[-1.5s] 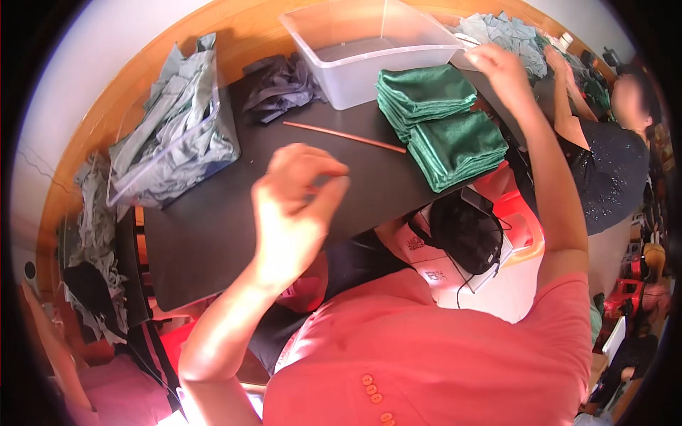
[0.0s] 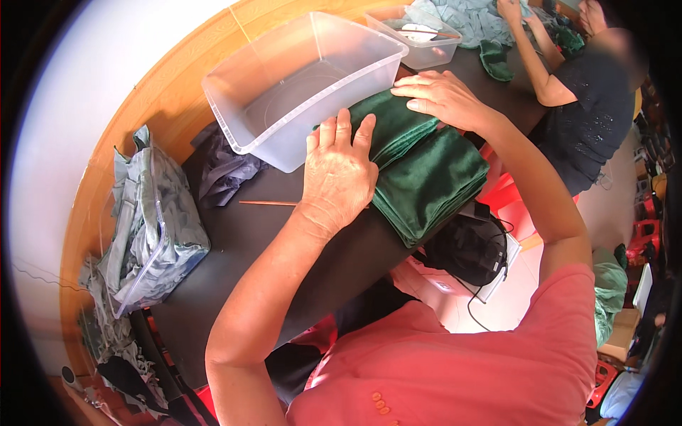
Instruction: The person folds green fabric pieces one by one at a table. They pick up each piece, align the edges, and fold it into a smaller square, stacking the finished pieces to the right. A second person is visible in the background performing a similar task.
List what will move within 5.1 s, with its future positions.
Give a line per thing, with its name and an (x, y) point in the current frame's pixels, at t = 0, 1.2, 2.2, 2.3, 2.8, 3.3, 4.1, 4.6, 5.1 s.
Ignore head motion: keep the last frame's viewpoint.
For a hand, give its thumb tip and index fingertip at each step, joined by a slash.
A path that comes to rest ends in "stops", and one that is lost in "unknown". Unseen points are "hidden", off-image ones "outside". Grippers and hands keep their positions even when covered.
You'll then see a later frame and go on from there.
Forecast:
grey-green fabric piece: hidden (115, 251) (211, 323) (211, 323) hidden hidden hidden hidden hidden
grey-green fabric piece: hidden hidden (119, 318) (129, 315) (142, 327) stops
grey-green fabric piece: hidden hidden (101, 244) (101, 244) (127, 186) (276, 277) (268, 284) stops
grey-green fabric piece: hidden hidden hidden hidden hidden hidden (146, 158) (272, 245) (272, 245)
grey-green fabric piece: hidden hidden hidden hidden hidden hidden hidden (150, 183) (200, 208)
left hand: (360, 159)/(366, 116) (240, 281)/(244, 269) (139, 303)/(133, 304) (130, 292)/(125, 291) (131, 209)/(127, 209) (291, 320)/(283, 307) (260, 302)/(248, 276) (255, 310)/(239, 274) (258, 292)/(228, 257)
right hand: (413, 103)/(400, 91) (122, 228)/(121, 222) (172, 235)/(167, 232) (194, 246)/(187, 243) (143, 172)/(153, 166) (139, 204)/(138, 197) (111, 173)/(116, 170) (147, 187)/(146, 179) (127, 194)/(141, 186)

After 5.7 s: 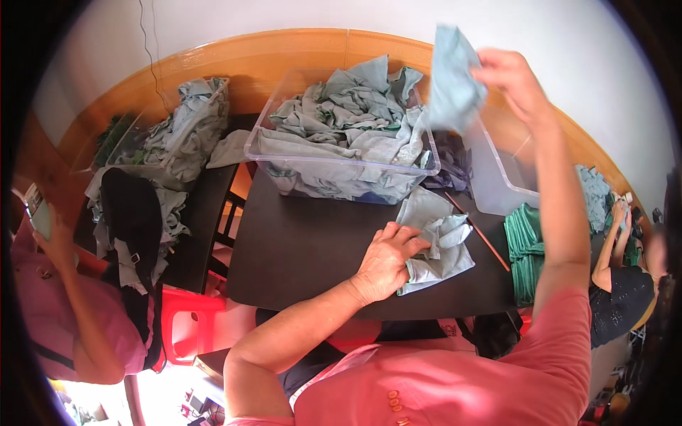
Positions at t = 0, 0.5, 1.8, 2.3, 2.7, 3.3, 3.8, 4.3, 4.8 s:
grey-green fabric piece: (453, 81) (463, 273) stops
grey-green fabric piece: hidden hidden (389, 108) (493, 242) (493, 242) hidden hidden hidden hidden
grey-green fabric piece: hidden hidden hidden hidden (475, 89) (472, 159) stops
grey-green fabric piece: hidden hidden hidden hidden hidden hidden hidden (398, 106) (454, 203)
left hand: (405, 265)/(424, 240) (410, 263)/(433, 233) (415, 268)/(421, 242) stops
right hand: (468, 71)/(458, 74) (458, 107)/(449, 101) (419, 97)/(411, 92) (407, 134)/(395, 125) (497, 74)/(486, 68) (394, 98)/(386, 92) (434, 120)/(428, 113) (461, 86)/(450, 87) (396, 128)/(388, 124)

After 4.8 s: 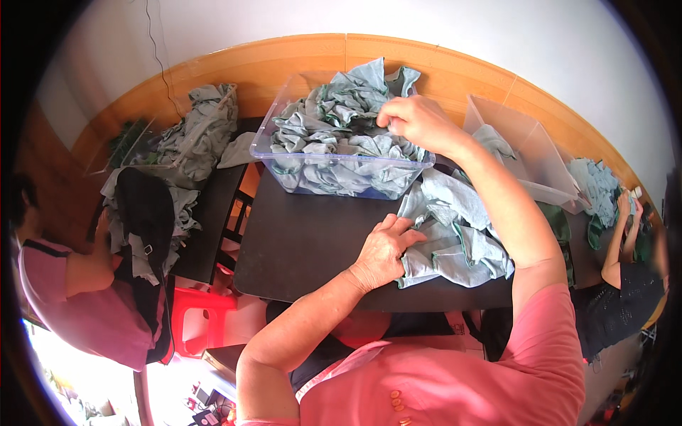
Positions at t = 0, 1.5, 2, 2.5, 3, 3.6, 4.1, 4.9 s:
grey-green fabric piece: (492, 141) (492, 141) (492, 141) (492, 141) (437, 182) hidden hidden hidden
grey-green fabric piece: hidden hidden (411, 87) (440, 208) (455, 224) hidden hidden hidden
grey-green fabric piece: hidden hidden hidden hidden hidden hidden (367, 90) (439, 208)
grey-green fabric piece: hidden hidden hidden hidden hidden hidden (363, 164) (386, 142)
left hand: (416, 262)/(419, 237) (420, 259)/(426, 225) (422, 277)/(435, 250) (426, 255)/(412, 197) (430, 267)/(428, 213) (425, 271)/(425, 233) (425, 263)/(419, 226) (419, 244)/(404, 198)
right hand: (392, 124)/(383, 121) (395, 100)/(399, 94) (424, 69)/(419, 68) (485, 140)/(470, 128) (430, 175)/(444, 173) (385, 98)/(388, 96) (384, 61)/(384, 59) (422, 128)/(407, 116)

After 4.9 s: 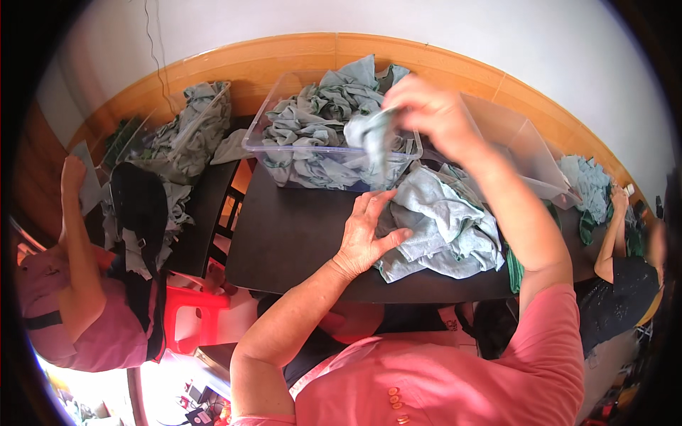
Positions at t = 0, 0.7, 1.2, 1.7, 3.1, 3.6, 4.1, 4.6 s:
grey-green fabric piece: (373, 136) (443, 194) hidden hidden hidden hidden hidden hidden
grey-green fabric piece: hidden (374, 127) (454, 195) (454, 195) hidden hidden hidden hidden
grey-green fabric piece: hidden hidden hidden hidden (467, 179) (423, 202) hidden hidden
left hand: (408, 235)/(391, 191) (406, 233)/(392, 197) (408, 232)/(393, 201) (407, 230)/(389, 200) (363, 320)/(368, 322) (382, 313)/(386, 314) (357, 348)/(356, 344) (309, 381)/(280, 367)
right hand: (407, 121)/(393, 110) (386, 110)/(381, 102) (442, 135)/(431, 125) (452, 81)/(447, 81) (494, 155)/(490, 144) (441, 217)/(434, 194) (408, 312)/(405, 298) (366, 327)/(363, 325)

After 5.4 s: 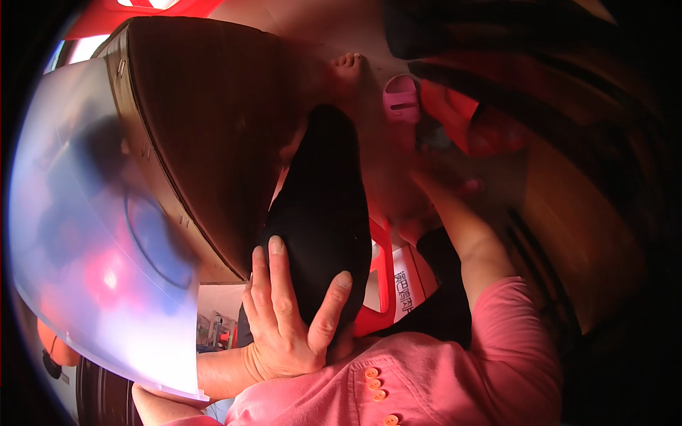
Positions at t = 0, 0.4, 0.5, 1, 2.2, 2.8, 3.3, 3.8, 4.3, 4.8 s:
grey-green fabric piece: hidden (441, 163) (435, 185) hidden (502, 377) (500, 373) (510, 414) outside (530, 412) (527, 414)
left hand: (337, 313)/(346, 270) (343, 308)/(351, 256) (343, 298)/(348, 250) (371, 280)/(367, 272) (551, 365)/(575, 362) (584, 391)/(599, 374) (584, 419)/(594, 404) outside (551, 414)/(555, 402) (530, 409)/(536, 408)
right hand: (414, 160)/(416, 150) (426, 173)/(433, 157) (422, 193)/(425, 187) (434, 237)/(434, 232) (532, 374)/(533, 376) (534, 367)/(539, 369) (535, 411)/(540, 411) outside (535, 411)/(537, 404) (536, 414)/(533, 413)

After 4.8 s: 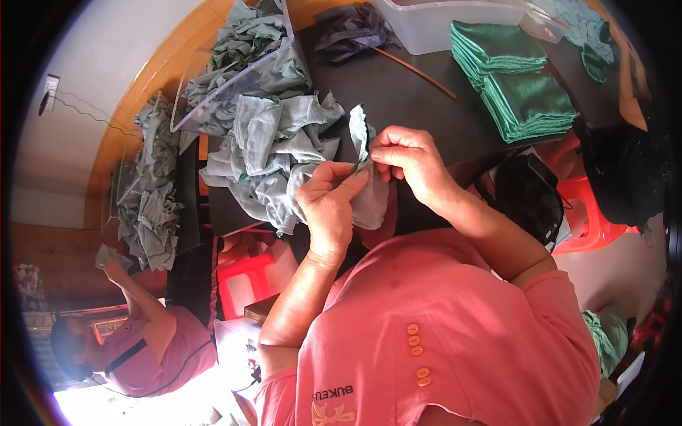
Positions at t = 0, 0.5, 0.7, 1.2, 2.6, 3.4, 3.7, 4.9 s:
grey-green fabric piece: (365, 176) (370, 179) (372, 175) (385, 169) (383, 157) (375, 165) (376, 172) (397, 153)
left hand: (363, 175)/(356, 170) (378, 181)/(366, 181) (368, 174)/(368, 175) (361, 163)/(366, 159) (370, 154)/(373, 147) (379, 157)/(376, 152) (362, 154)/(368, 148) (388, 161)/(384, 150)
right hand: (376, 150)/(375, 158) (378, 160)/(377, 166) (382, 156)/(381, 160) (383, 166)/(382, 170) (387, 153)/(390, 153) (381, 187)/(391, 184) (401, 179)/(402, 178) (381, 96)/(399, 98)

